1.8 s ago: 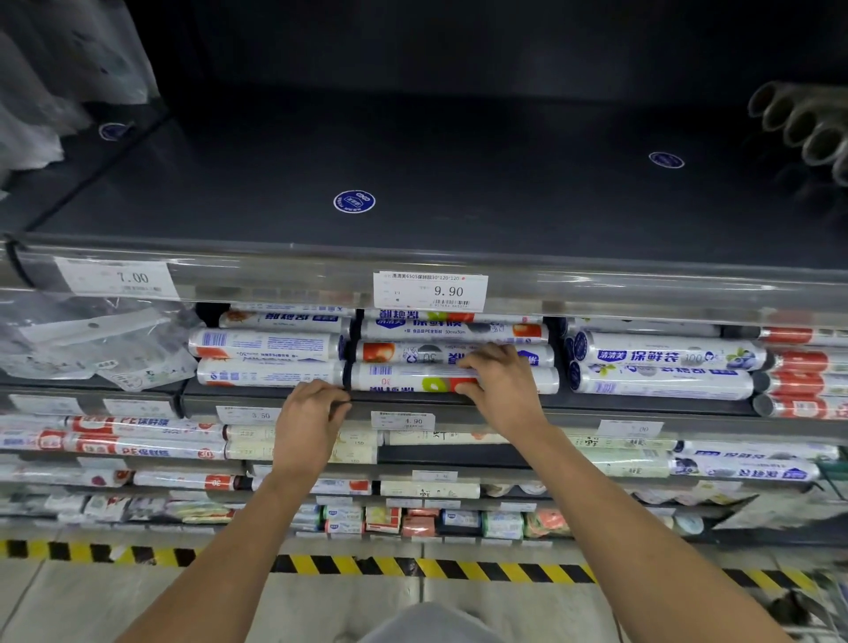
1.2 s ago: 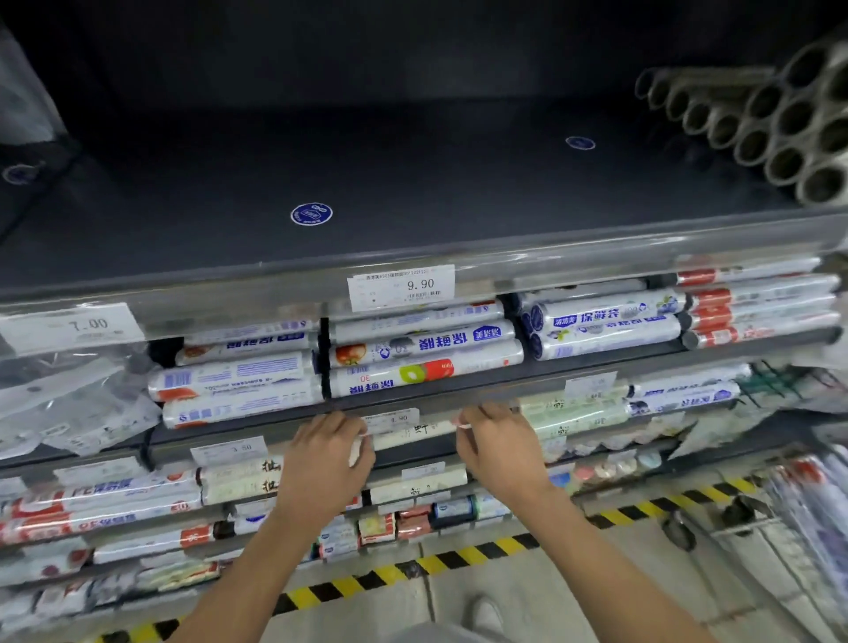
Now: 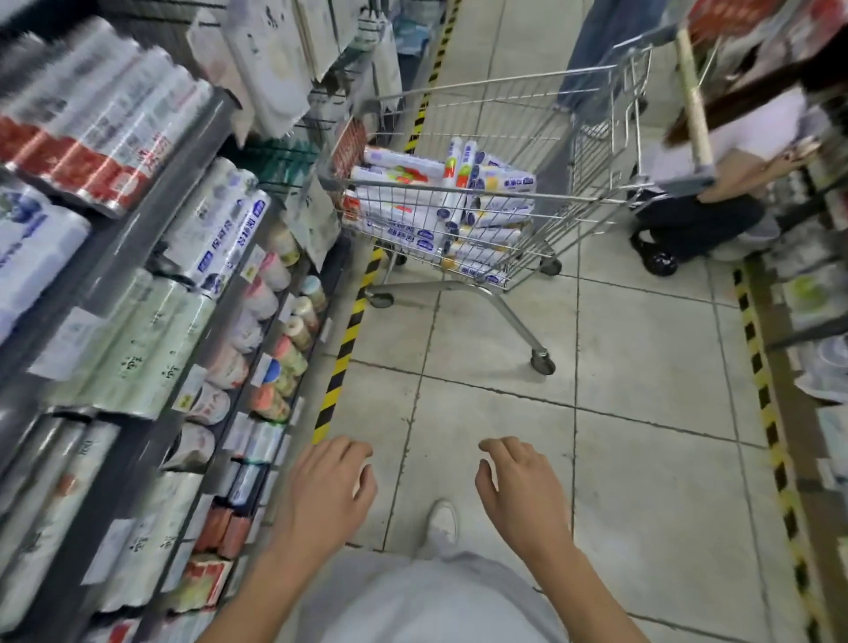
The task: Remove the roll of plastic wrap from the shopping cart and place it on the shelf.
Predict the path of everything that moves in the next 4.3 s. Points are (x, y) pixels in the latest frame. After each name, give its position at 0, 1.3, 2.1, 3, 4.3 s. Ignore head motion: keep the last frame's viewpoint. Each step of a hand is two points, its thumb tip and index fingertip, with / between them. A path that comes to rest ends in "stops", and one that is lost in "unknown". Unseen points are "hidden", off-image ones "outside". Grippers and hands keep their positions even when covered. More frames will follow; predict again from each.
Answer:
long plastic wrap roll with red-green fruit label: (450, 172) (450, 172) (447, 166) (393, 153) (390, 131)
long plastic wrap roll with red-green fruit label: (465, 175) (465, 175) (465, 175) (461, 176) (468, 113)
left hand: (366, 470)/(367, 465) (441, 130)/(436, 145) (400, 166)/(399, 171) (398, 141)/(400, 155) (393, 106)/(400, 125)
right hand: (487, 471)/(484, 457) (491, 162)/(489, 170) (435, 185)/(452, 192) (448, 178)/(460, 191) (458, 106)/(459, 117)

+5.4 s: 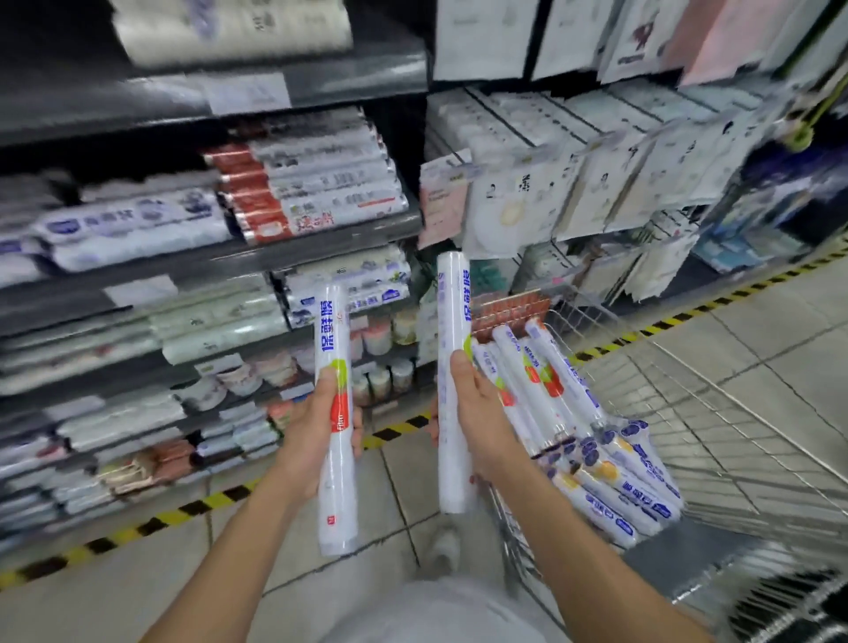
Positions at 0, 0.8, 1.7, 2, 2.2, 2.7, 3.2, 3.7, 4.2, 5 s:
long plastic wrap roll with red-green fruit label: (334, 418) outside outside outside outside outside outside outside outside outside
long plastic wrap roll with red-green fruit label: (454, 382) outside outside outside outside outside outside outside stops
left hand: (334, 367)/(359, 404) outside outside outside outside outside outside outside outside outside
right hand: (454, 352)/(437, 385) outside outside outside outside outside outside outside outside outside

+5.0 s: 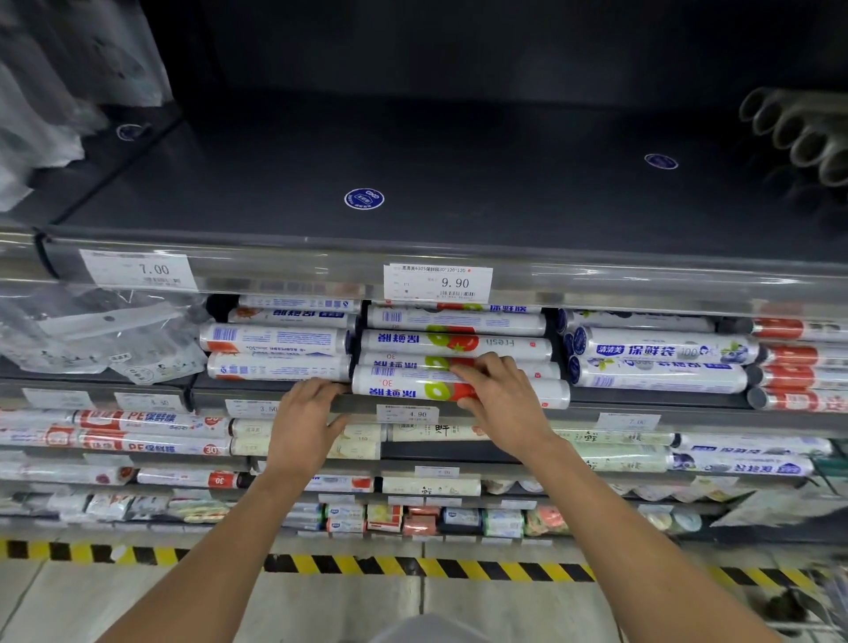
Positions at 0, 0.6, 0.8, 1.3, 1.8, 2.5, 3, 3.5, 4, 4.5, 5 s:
left hand: (342, 421)/(338, 392) (338, 416)/(338, 397) (342, 416)/(339, 395) (339, 443)/(350, 428) (435, 601)/(437, 597) outside outside outside outside outside outside
right hand: (462, 404)/(455, 365) (463, 405)/(462, 372) (461, 403)/(464, 375) (488, 439)/(488, 419) outside outside outside outside outside outside outside

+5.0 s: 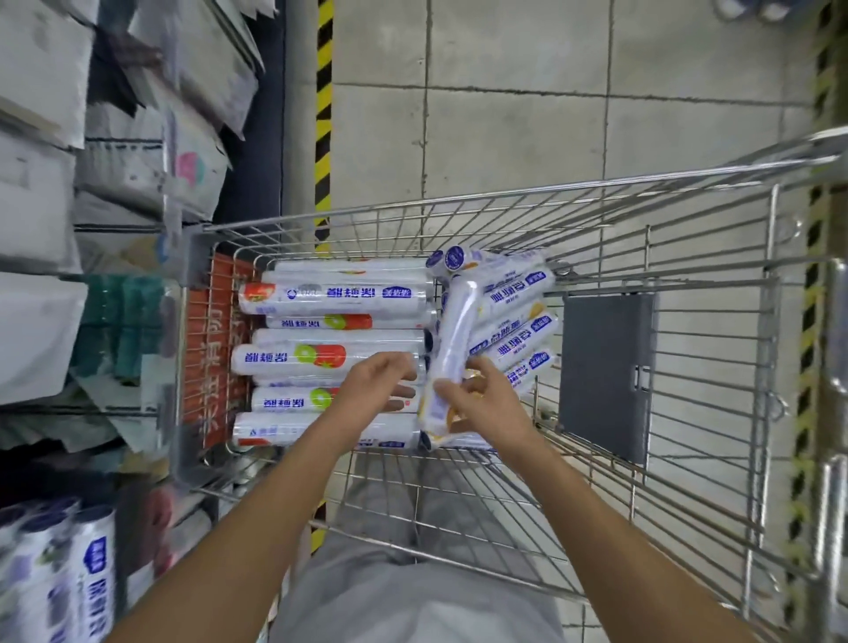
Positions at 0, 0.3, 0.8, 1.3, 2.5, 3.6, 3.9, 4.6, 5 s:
short plastic wrap roll with orange label: (450, 358) (382, 391) (355, 382) (344, 382) outside outside outside outside hidden
short plastic wrap roll with orange label: (506, 297) (506, 297) (500, 300) (490, 309) (385, 543) hidden hidden hidden hidden
left hand: (409, 356)/(415, 363) (391, 347)/(399, 360) (371, 340)/(374, 358) (360, 337)/(364, 353) outside outside unknown
right hand: (436, 384)/(453, 366) (389, 409)/(394, 395) (497, 280)/(509, 304) (493, 297)/(494, 312) (353, 532)/(367, 442) outside unknown

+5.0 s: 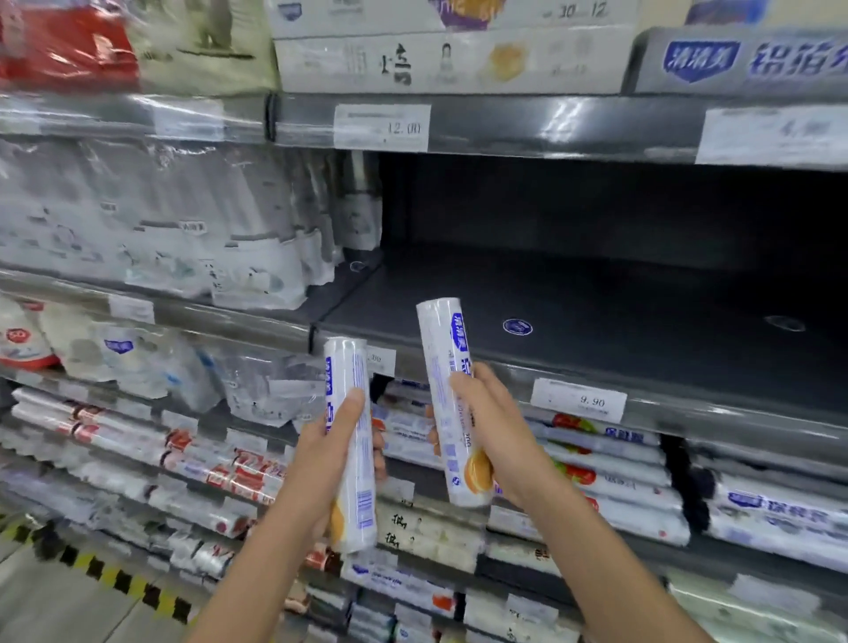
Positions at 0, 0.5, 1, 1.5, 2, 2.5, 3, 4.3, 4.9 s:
short plastic wrap roll with orange label: (350, 444) (321, 392) (324, 388) (340, 365) (382, 289) (395, 302) (405, 307) hidden hidden
short plastic wrap roll with orange label: (454, 402) (389, 284) (398, 294) (342, 265) (342, 265) (342, 265) (342, 265) hidden hidden
left hand: (361, 391)/(376, 420) (333, 344)/(349, 374) (333, 342)/(348, 370) (331, 334)/(360, 328) (359, 334)/(350, 316) (365, 348)/(345, 319) (365, 348)/(345, 318) outside outside
right hand: (449, 376)/(438, 374) (402, 301)/(406, 276) (401, 308)/(404, 276) (329, 382)/(345, 332) (390, 312)/(396, 278) (407, 314)/(404, 286) (409, 313)/(413, 283) outside outside

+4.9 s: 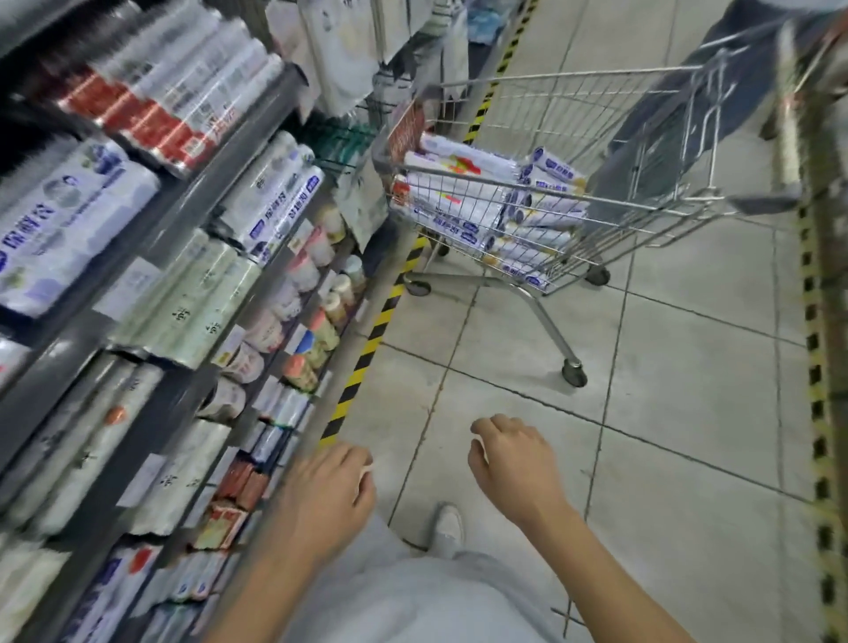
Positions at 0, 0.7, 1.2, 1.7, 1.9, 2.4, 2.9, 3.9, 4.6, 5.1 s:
short plastic wrap roll with orange label: hidden (553, 186) (553, 186) (553, 186) (552, 184) (521, 128) (486, 154) (466, 142) (459, 111) (376, 158)
short plastic wrap roll with orange label: hidden (558, 203) (558, 203) (558, 203) (558, 203) (558, 203) (556, 205) (539, 182) (504, 109) (403, 111)
left hand: (367, 479)/(367, 476) (409, 220)/(407, 217) (483, 125)/(476, 139) (477, 170)/(476, 168) (474, 167)/(470, 172) (508, 151)/(495, 151) (501, 144)/(496, 153) (480, 126)/(476, 144) (465, 87)/(466, 105) (362, 122)/(374, 155)
right hand: (482, 456)/(482, 450) (476, 260)/(477, 256) (528, 169)/(531, 169) (555, 182)/(550, 180) (550, 186)/(540, 181) (520, 113)/(520, 114) (549, 160)/(553, 173) (534, 141)/(539, 151) (508, 41)/(493, 80) (396, 55)/(383, 68)

